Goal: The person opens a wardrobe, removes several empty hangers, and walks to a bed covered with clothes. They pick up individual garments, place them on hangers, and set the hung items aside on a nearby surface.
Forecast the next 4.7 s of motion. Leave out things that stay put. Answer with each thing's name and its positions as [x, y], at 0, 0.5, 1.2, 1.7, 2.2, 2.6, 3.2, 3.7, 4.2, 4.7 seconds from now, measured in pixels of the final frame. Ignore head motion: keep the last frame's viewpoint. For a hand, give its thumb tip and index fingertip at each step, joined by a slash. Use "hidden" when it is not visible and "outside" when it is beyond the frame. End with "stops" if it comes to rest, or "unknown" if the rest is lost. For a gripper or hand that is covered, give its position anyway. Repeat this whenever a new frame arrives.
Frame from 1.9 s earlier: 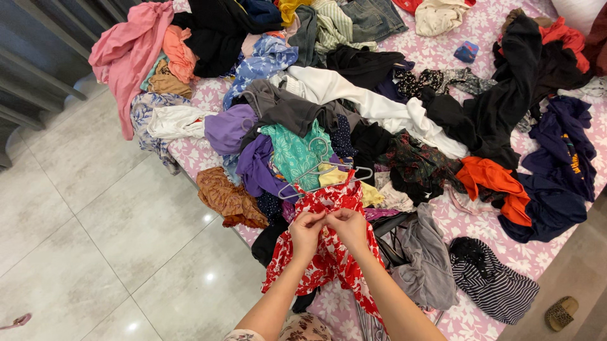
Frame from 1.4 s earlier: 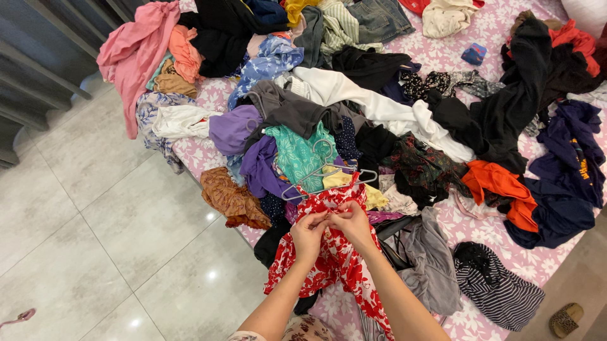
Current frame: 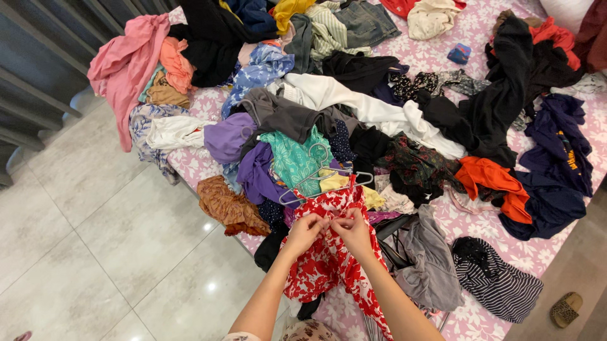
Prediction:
red and white floral dress: [330, 248] [320, 243] [389, 259] outside outside outside outside outside stops
gray hanger: [325, 181] [335, 175] [492, 282] outside outside outside outside hidden hidden hidden
pale yellow garment: [349, 188] [349, 188] [349, 188] [349, 188] [349, 188] [349, 188] [349, 188] [349, 188] [349, 188] [348, 208]
left hand: [327, 219]/[325, 226] [304, 187]/[290, 178] [445, 269]/[445, 257] outside outside outside outside outside [348, 271]/[346, 266] [363, 221]/[368, 201]
right hand: [333, 221]/[346, 218] [337, 256]/[346, 250] [495, 306]/[483, 284] outside outside outside outside outside [381, 283]/[380, 279] [369, 288]/[373, 287]

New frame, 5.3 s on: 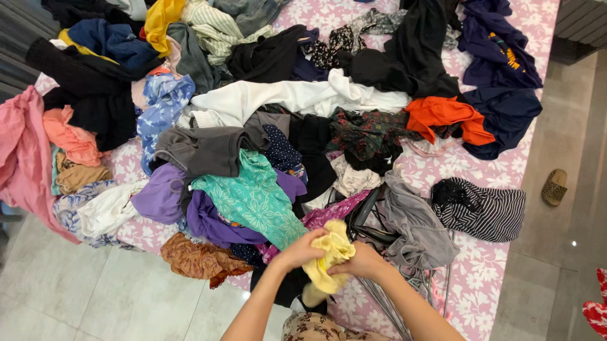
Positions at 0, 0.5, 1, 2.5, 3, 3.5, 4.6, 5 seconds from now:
pale yellow garment: [329, 256] [362, 256] [367, 251] hidden [358, 262] stops
dark floral garment: [368, 133] [368, 133] [377, 128] [366, 183] [385, 195] [415, 283] [342, 84] [347, 55]
pale pink garment: [425, 148] [425, 148] [425, 148] [382, 151] [392, 158] [470, 248] [358, 112] [354, 97]
left hand: [324, 253]/[331, 237] [351, 204]/[351, 197] [387, 143]/[350, 125] [388, 250]/[394, 253] [395, 248]/[402, 245] outside/[406, 319] [270, 280]/[266, 268] [256, 242]/[256, 230]
right hand: [329, 272]/[330, 253] [352, 261]/[368, 254] [383, 232]/[389, 225] [390, 227]/[387, 217] [410, 222]/[395, 206] [426, 274]/[413, 260] [345, 120]/[352, 93] [297, 159]/[312, 157]

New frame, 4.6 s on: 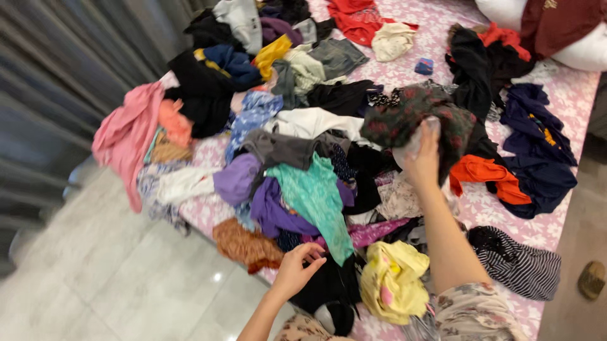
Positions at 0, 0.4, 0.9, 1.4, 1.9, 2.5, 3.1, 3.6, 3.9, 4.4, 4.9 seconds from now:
dark floral garment: [417, 118] [492, 116] stops
navy dress with colorful print: hidden hidden [363, 145] [450, 123] [476, 225] [475, 270] [493, 264] [518, 272] [573, 278] outside [538, 297]
gray hanger: hidden hidden hidden hidden hidden [478, 333] [487, 326] outside outside outside outside
left hand: [324, 260]/[321, 251] [316, 228]/[317, 219] [336, 202]/[334, 174] [421, 205]/[393, 153] [372, 210]/[376, 197] [447, 248]/[435, 256] [449, 238]/[448, 240] [489, 227]/[493, 222] [585, 227]/[579, 184] outside outside
right hand: [410, 149]/[422, 128] [349, 185]/[361, 187] [395, 115]/[383, 115] [471, 84]/[472, 73] outside [451, 336]/[454, 338] [463, 340]/[464, 337] outside outside outside outside

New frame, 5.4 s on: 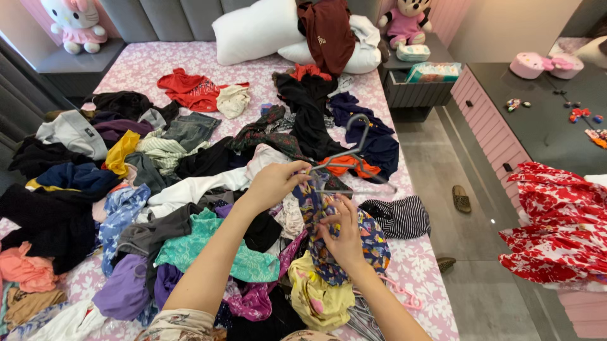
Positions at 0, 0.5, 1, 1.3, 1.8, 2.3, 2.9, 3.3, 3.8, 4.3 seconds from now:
navy dress with colorful print: [346, 232] [305, 228] [323, 235] [328, 234] [326, 241] [336, 246] [328, 259] [322, 265] [289, 334] outside
gray hanger: [349, 169] [300, 176] [302, 200] [305, 204] [310, 208] [306, 277] [304, 315] [255, 316] outside outside
left hand: [306, 174]/[310, 164] [250, 190]/[252, 183] [252, 214]/[256, 206] [253, 222]/[256, 213] [277, 226]/[280, 217] [284, 284]/[285, 280] [290, 316]/[292, 303] [251, 315]/[249, 299] outside outside
right hand: [319, 224]/[329, 200] [334, 263]/[345, 247] [352, 209]/[351, 195] [364, 194]/[366, 192] [335, 217]/[334, 196] [337, 286]/[320, 268] [324, 318]/[300, 297] [274, 295]/[269, 266] outside outside

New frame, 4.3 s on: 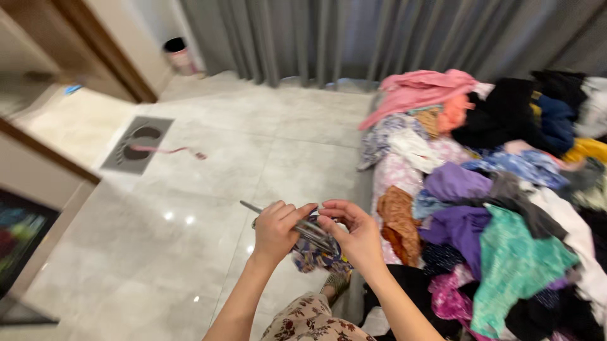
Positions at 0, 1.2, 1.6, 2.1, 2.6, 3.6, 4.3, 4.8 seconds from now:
navy dress with colorful print: [318, 254] [215, 185] [233, 150] [249, 110] [240, 110] [236, 114] [242, 115] [235, 118]
gray hanger: [302, 227] [205, 166] [228, 134] [234, 106] [234, 99] [227, 106] stops
left hand: [303, 218]/[314, 204] [204, 150]/[205, 140] [225, 121]/[225, 112] [230, 90]/[228, 82] [233, 93]/[236, 80] [227, 103]/[227, 90] stops
right hand: [322, 221]/[326, 205] [227, 157]/[229, 153] [245, 123]/[242, 125] [247, 98]/[248, 100] [245, 89]/[253, 87] [235, 92]/[246, 89] [241, 101]/[250, 98] [237, 101]/[244, 98]

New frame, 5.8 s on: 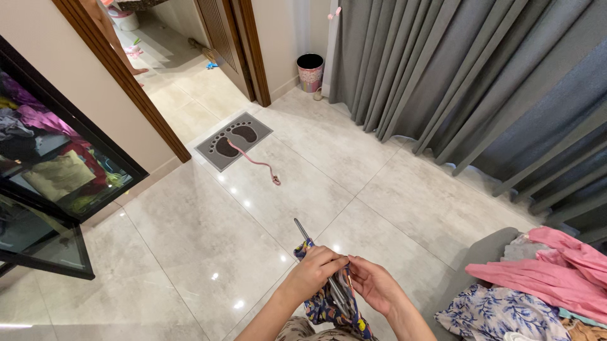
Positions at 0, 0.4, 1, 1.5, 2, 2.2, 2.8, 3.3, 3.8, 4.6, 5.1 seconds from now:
navy dress with colorful print: [332, 301] [333, 298] [333, 302] [341, 297] [344, 302] [340, 298] [354, 317] outside outside hidden hidden
gray hanger: [330, 279] [329, 277] [337, 274] [338, 273] [341, 276] [340, 277] [366, 281] outside outside hidden hidden
left hand: [336, 272]/[346, 262] [336, 274]/[348, 265] [344, 267]/[355, 258] [346, 265]/[356, 256] [346, 269]/[355, 260] [346, 270]/[351, 263] [378, 287]/[382, 272] outside outside outside unknown
right hand: [353, 257]/[348, 259] [352, 258]/[350, 262] [358, 258]/[355, 258] [362, 262]/[361, 254] [364, 256]/[358, 262] [365, 257]/[358, 262] [397, 325]/[406, 312] outside outside unknown

